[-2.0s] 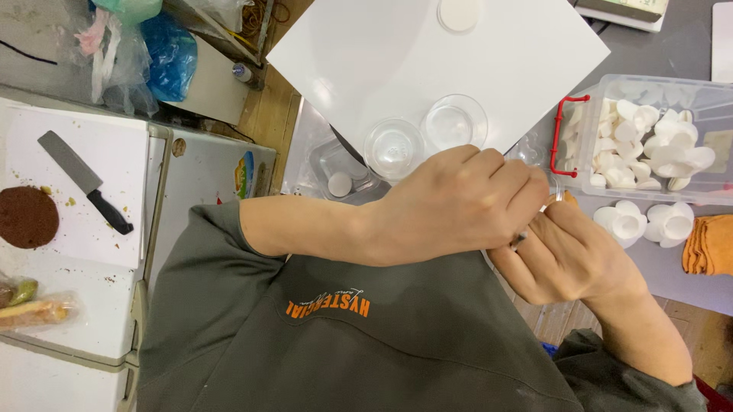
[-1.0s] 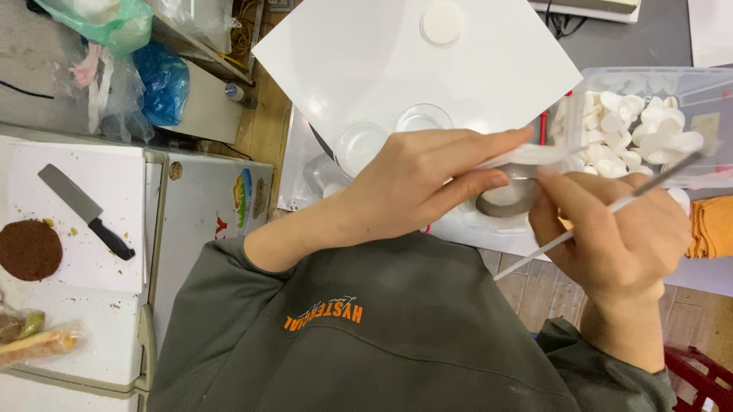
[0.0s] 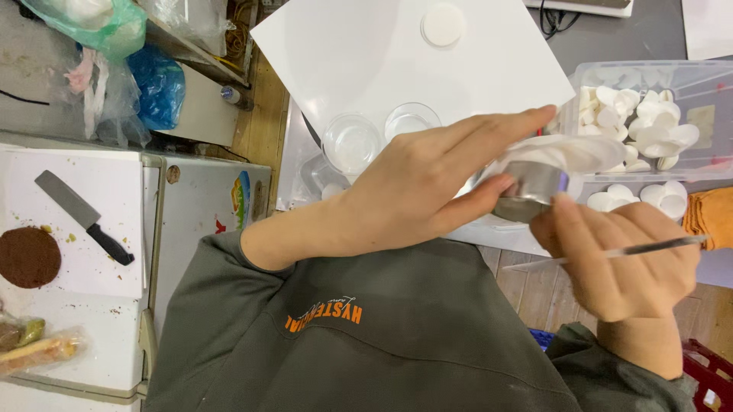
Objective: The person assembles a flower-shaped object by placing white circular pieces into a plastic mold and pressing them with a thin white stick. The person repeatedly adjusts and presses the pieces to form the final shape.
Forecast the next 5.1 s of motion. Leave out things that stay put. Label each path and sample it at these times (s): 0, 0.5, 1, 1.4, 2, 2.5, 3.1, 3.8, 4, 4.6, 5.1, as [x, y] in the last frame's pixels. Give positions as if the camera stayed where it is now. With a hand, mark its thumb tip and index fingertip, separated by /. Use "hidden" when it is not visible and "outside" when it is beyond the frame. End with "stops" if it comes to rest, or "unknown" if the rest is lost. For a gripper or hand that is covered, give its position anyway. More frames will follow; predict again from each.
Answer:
white layered flower: [557, 153] [564, 155] [539, 172] [535, 176] [552, 172] [548, 187] [482, 170] [481, 212] [495, 198] [507, 182] [500, 193]
thin white-handled brush: [607, 254] [610, 250] [621, 226] [602, 247] [598, 226] [584, 259] [594, 283] [564, 276] [555, 274] [529, 269] [538, 276]
metal ring mold: [529, 191] [535, 187] [522, 207] [515, 210] [522, 214] [519, 213] [557, 234] hidden hidden hidden hidden
left hand: [493, 181]/[526, 125] [483, 182]/[532, 119] [510, 204]/[543, 142] [504, 188]/[549, 141] [497, 180]/[541, 147] [493, 183]/[521, 152] [467, 138]/[483, 107] [486, 178]/[511, 135] [482, 152]/[508, 125] [513, 178]/[520, 109] [506, 214]/[525, 122]
right hand: [556, 206]/[559, 194] [583, 191]/[587, 191] [555, 186]/[576, 179] [560, 193]/[558, 189] [561, 184]/[559, 186] [544, 200]/[542, 198] [572, 233]/[584, 223] [420, 184]/[435, 170] [442, 210]/[454, 190] [504, 221]/[514, 199] [498, 215]/[513, 197]

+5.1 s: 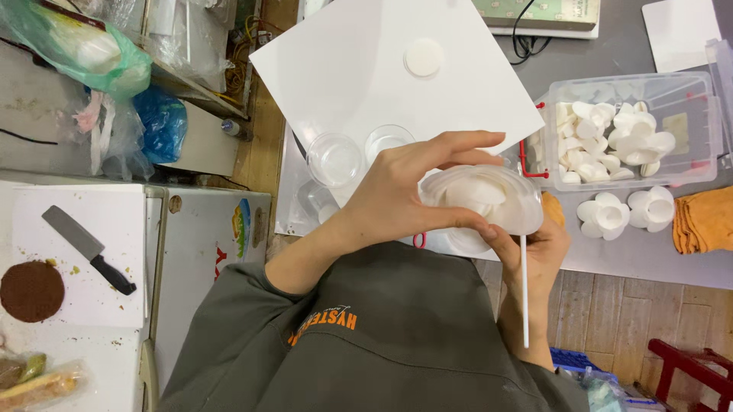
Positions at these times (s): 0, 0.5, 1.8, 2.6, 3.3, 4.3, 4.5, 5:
white layered flower: [481, 201] [456, 158] [412, 152] [357, 131] [341, 159] [410, 177] [411, 177] [393, 151]
thin white-handled brush: [525, 280] [510, 233] [441, 227] [564, 168] [492, 97] [544, 181] [526, 210] [521, 39]
left hand: [485, 220]/[494, 135] [385, 117]/[459, 97] [369, 145]/[422, 132] [307, 128]/[359, 98] [299, 155]/[342, 123] [410, 200]/[427, 145] [408, 197]/[426, 143] [385, 167]/[381, 132]
right hand: [483, 224]/[497, 206] [472, 179]/[480, 163] [394, 213]/[406, 188] [519, 132]/[526, 135] [454, 100]/[466, 116] [478, 156]/[475, 170] [470, 177]/[474, 187] [493, 42]/[501, 50]

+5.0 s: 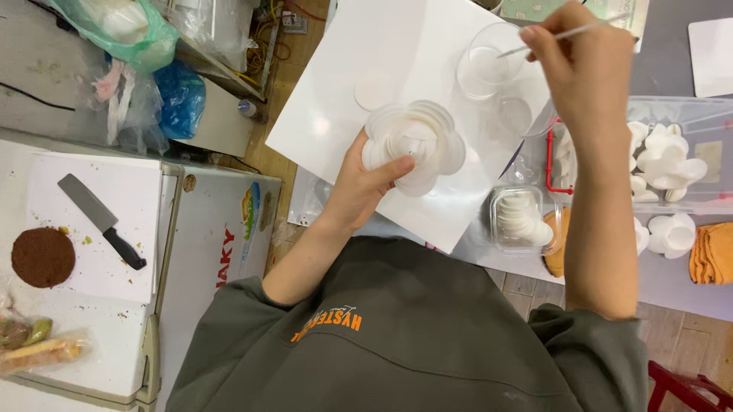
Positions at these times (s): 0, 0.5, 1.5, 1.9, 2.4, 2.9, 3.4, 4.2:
white layered flower: [415, 144] [414, 147] [419, 128] [405, 119] [412, 142] [422, 150] [418, 136] [405, 122]
thin white-handled brush: [564, 35] [557, 23] [499, 195] [563, 75] outside [538, 125] [527, 175] [492, 208]
left hand: [406, 161]/[403, 123] [414, 157]/[414, 118] [417, 141]/[417, 105] [397, 127]/[404, 105] [411, 150]/[395, 114] [427, 156]/[417, 116] [418, 145]/[404, 106] [392, 129]/[391, 108]
right hand: [532, 36]/[540, 45] [543, 19]/[534, 43] [462, 160]/[477, 169] [552, 63]/[537, 75] outside [468, 114]/[472, 127] [476, 152]/[490, 153] [455, 184]/[468, 169]

